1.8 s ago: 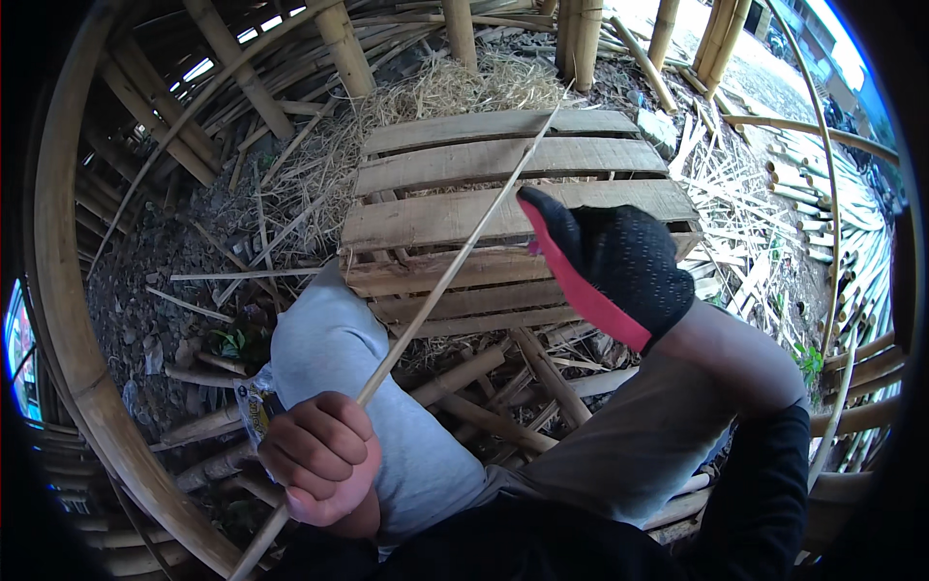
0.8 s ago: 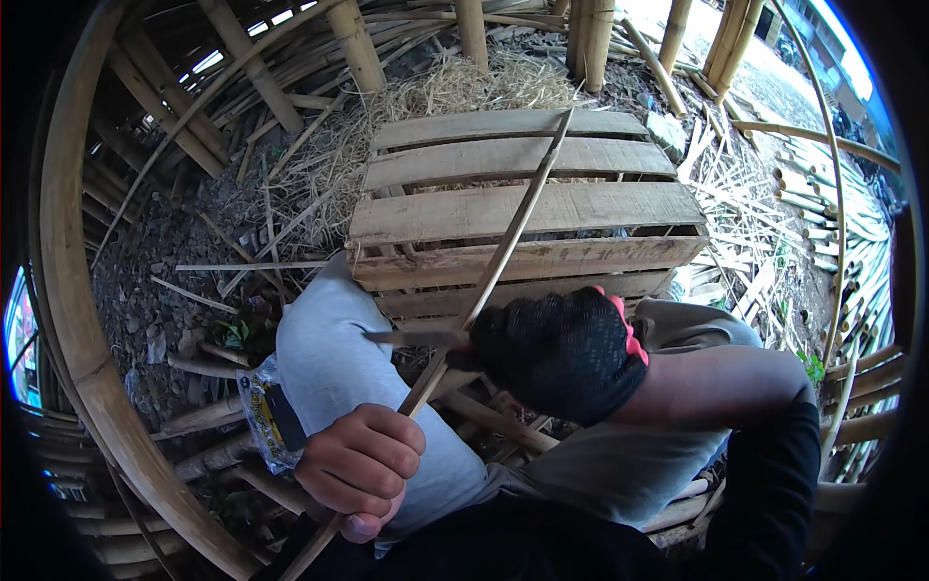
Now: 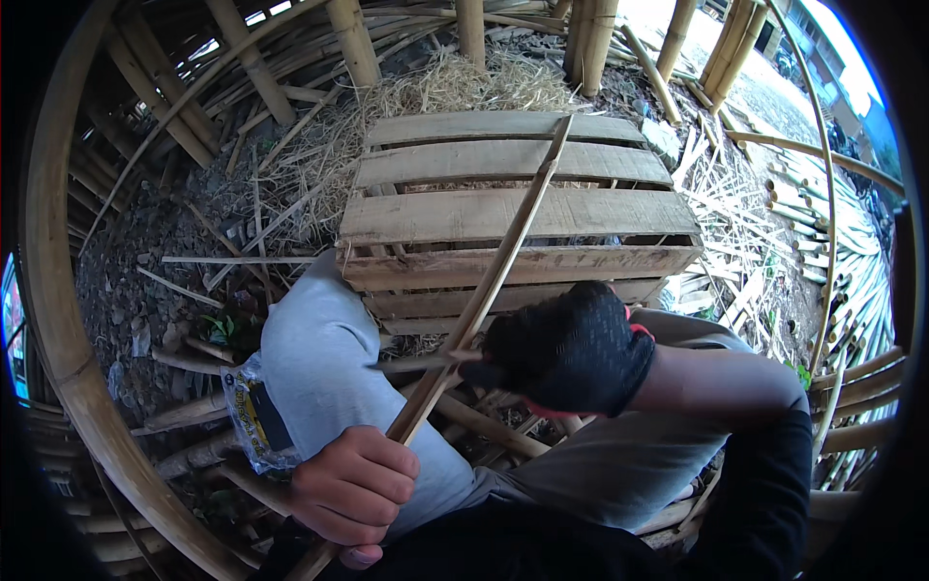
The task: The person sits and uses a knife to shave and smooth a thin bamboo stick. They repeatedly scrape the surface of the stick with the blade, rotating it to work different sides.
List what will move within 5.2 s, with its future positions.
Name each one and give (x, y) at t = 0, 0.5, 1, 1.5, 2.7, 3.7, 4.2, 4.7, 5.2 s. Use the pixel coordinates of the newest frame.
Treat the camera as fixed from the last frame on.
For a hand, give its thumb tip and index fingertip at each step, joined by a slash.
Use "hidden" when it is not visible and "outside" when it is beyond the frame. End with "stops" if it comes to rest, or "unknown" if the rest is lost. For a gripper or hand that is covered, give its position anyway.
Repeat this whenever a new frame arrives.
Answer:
thin bamboo stick: (459, 340) (452, 326) (457, 325) (428, 318) (406, 315) (409, 305) (400, 294) (452, 275) (451, 299)
small knife with pink handle: (456, 360) (514, 252) (521, 238) (465, 276) (513, 176) (469, 231) (502, 183) (399, 302) (494, 211)
left hand: (388, 543)/(373, 514) (348, 543)/(354, 515) (346, 546)/(356, 516) (277, 506)/(319, 501) (244, 479)/(290, 488) (246, 470)/(285, 480) (232, 445)/(273, 463) (260, 475)/(295, 475) (299, 500)/(309, 485)
right hand: (516, 335)/(487, 309) (509, 305)/(530, 293) (541, 259)/(528, 244) (501, 269)/(481, 250) (529, 191)/(519, 185) (484, 243)/(480, 235) (507, 201)/(505, 206) (436, 282)/(470, 288) (497, 221)/(512, 237)

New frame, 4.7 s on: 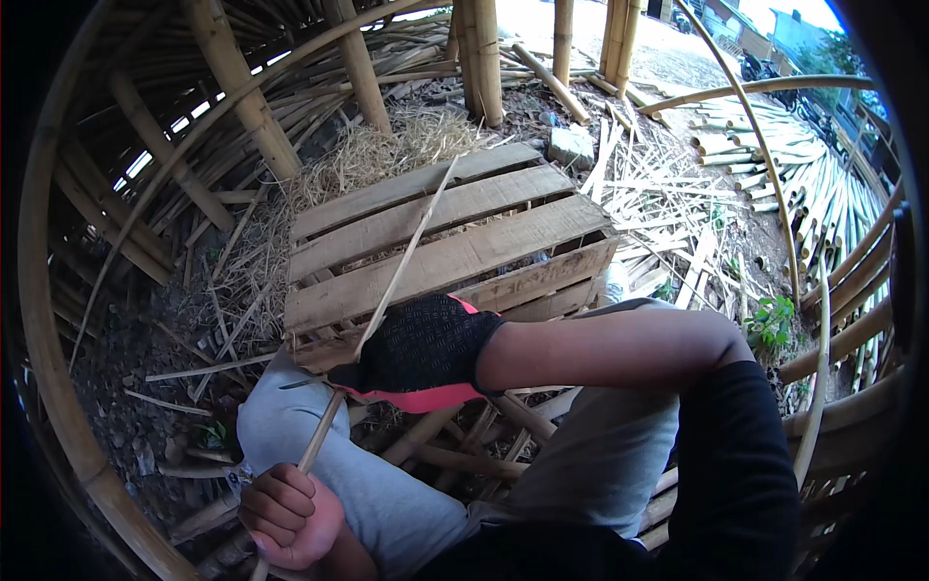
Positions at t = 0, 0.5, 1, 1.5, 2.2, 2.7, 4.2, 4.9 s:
thin bamboo stick: (363, 346) (362, 366) (332, 392) (339, 395) (337, 403) (312, 409) (318, 409) (324, 411)
small knife with pink handle: (331, 378) (390, 280) (342, 397) (367, 388) (353, 411) (334, 380) (351, 399) (349, 396)
left hand: (251, 531)/(286, 535) (278, 543)/(297, 540) (260, 529)/(295, 532) (289, 531)/(312, 532) (296, 551)/(324, 539) (283, 523)/(304, 523) (300, 515)/(328, 500) (303, 513)/(327, 510)
right hand: (351, 355)/(392, 350) (390, 289)/(417, 295) (379, 394)/(357, 382) (381, 373)/(383, 356) (396, 386)/(385, 372) (381, 389)/(349, 374) (386, 386)/(349, 351) (362, 355)/(338, 319)

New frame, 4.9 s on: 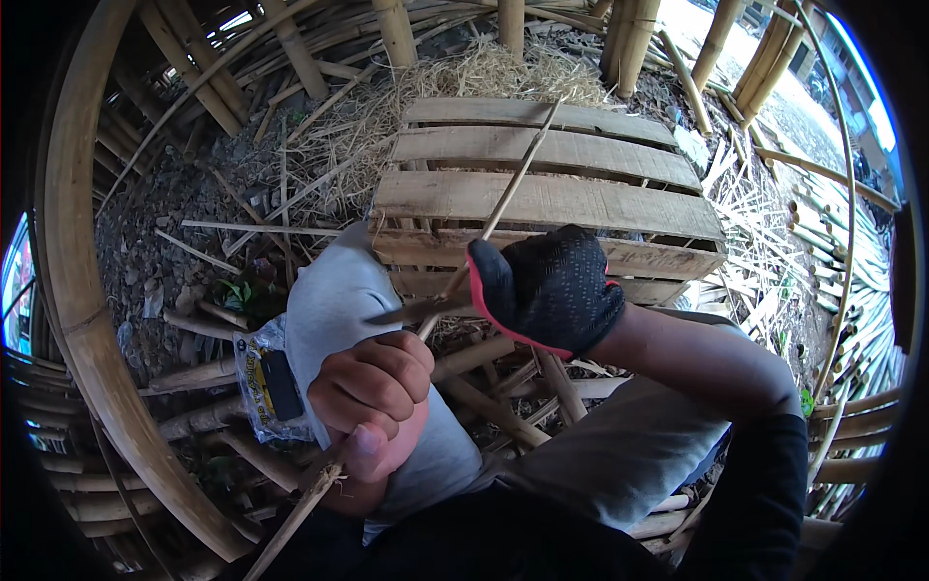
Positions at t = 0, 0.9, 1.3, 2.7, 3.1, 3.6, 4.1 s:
thin bamboo stick: (436, 314) (433, 309) (424, 301) (450, 301) (440, 304) (444, 299) (413, 282)
small knife with pink handle: (450, 304) (514, 219) (517, 186) (458, 309) (505, 210) (467, 294) (531, 180)
left hand: (371, 440)/(378, 432) (345, 451)/(371, 448) (299, 429)/(354, 449) (345, 478)/(357, 464) (355, 478)/(358, 464) (352, 473)/(357, 462) (246, 458)/(294, 454)
right hand: (483, 264)/(474, 213) (516, 227)/(518, 210) (525, 168)/(551, 214) (490, 264)/(499, 246) (519, 197)/(546, 234) (501, 256)/(506, 235) (519, 217)/(523, 158)

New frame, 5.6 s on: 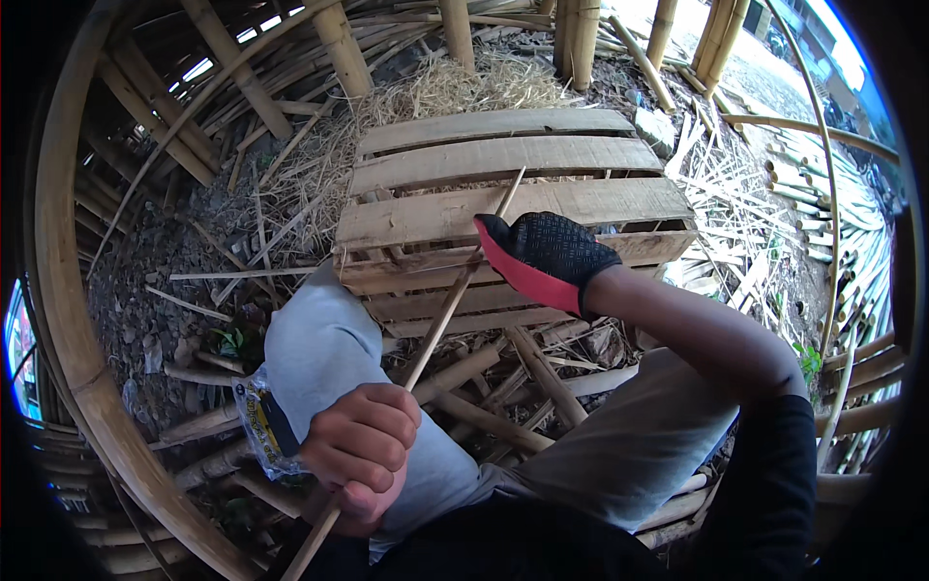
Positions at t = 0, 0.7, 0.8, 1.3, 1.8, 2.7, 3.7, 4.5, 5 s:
thin bamboo stick: (424, 354) (396, 364) (395, 365) (389, 346) (388, 340) (402, 359) (409, 366) (404, 369) (396, 360)
small knife with pink handle: (473, 261) (456, 275) (456, 273) (475, 250) (454, 251) (444, 318) (445, 323) (461, 312) (438, 305)
left hand: (341, 505)/(369, 477) (330, 483)/(352, 468) (328, 477)/(352, 463) (287, 478)/(327, 476) (258, 500)/(310, 507) (357, 462)/(367, 451) (379, 492)/(372, 466) (365, 489)/(365, 471) (326, 471)/(347, 467)
right hand: (482, 227)/(509, 265) (473, 246)/(484, 246) (471, 242)/(491, 241) (507, 235)/(509, 240) (462, 282)/(462, 231) (474, 293)/(456, 247) (468, 279)/(483, 281) (474, 277)/(485, 290) (476, 329)/(445, 311)

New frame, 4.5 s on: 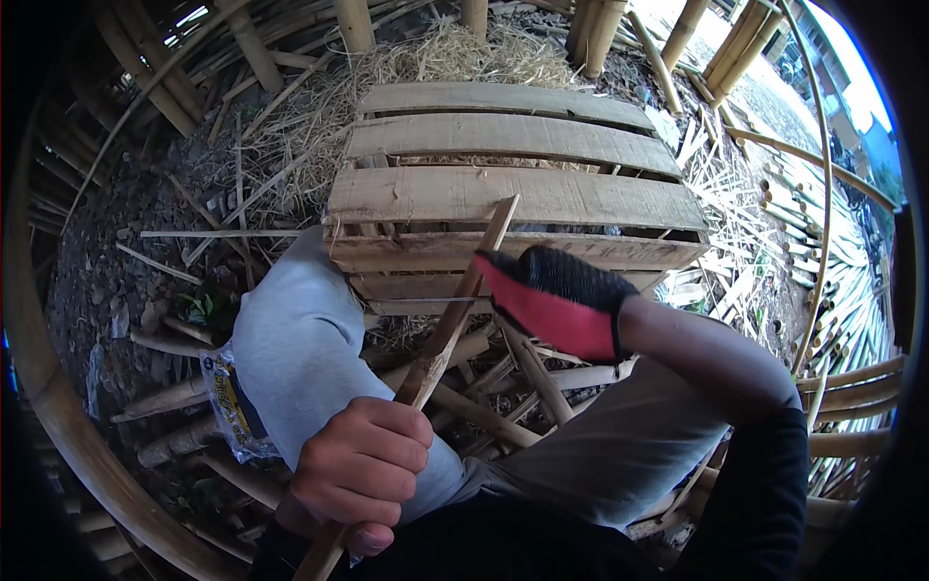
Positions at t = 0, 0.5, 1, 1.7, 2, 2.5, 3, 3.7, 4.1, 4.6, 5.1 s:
thin bamboo stick: (424, 378) (411, 364) (407, 352) (418, 353) (415, 358) (417, 356) (420, 354) (425, 360) (424, 363) stops
small knife with pink handle: (470, 298) (453, 292) (464, 294) (451, 308) (451, 307) (481, 261) (474, 297) (488, 272) (469, 299) (500, 267) (488, 297)
left hand: (390, 538)/(369, 492) (336, 514)/(346, 485) (322, 506)/(340, 487) (317, 524)/(337, 506) (326, 526)/(339, 508) (333, 533)/(338, 509) (344, 533)/(340, 507) (361, 551)/(349, 518) (350, 547)/(340, 516) stops
right hand: (492, 261)/(496, 274) (495, 324)/(461, 299) (486, 315)/(483, 288) (478, 334)/(466, 306) (464, 335)/(471, 307) (484, 305)/(496, 282) (485, 322)/(499, 299) (508, 302)/(497, 284) (497, 294)/(514, 272) (511, 278)/(539, 266) (518, 300)/(522, 288)

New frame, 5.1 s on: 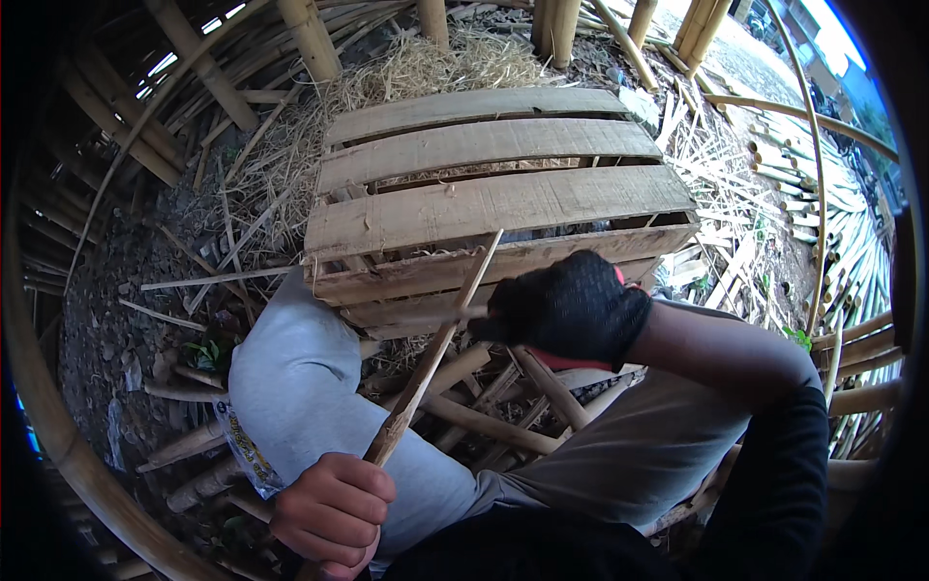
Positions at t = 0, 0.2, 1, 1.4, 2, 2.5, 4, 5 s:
thin bamboo stick: (409, 398) (415, 396) (413, 414) (407, 433) (385, 418) (396, 422) (366, 421) (384, 444)
small knife with pink handle: (473, 314) (512, 241) (528, 229) (502, 253) (540, 188) (482, 186) (467, 204) (472, 207)
left hand: (347, 573)/(347, 539) (360, 579)/(349, 537) (357, 575)/(346, 530) (362, 576)/(347, 532) (344, 567)/(337, 526) (368, 565)/(352, 525) (338, 561)/(335, 517) (388, 559)/(350, 518)
right hand: (503, 314)/(508, 299) (517, 288)/(524, 279) (527, 251)/(553, 250) (521, 258)/(541, 258) (547, 198)/(558, 201) (497, 199)/(486, 181) (500, 225)/(443, 187) (502, 231)/(484, 211)

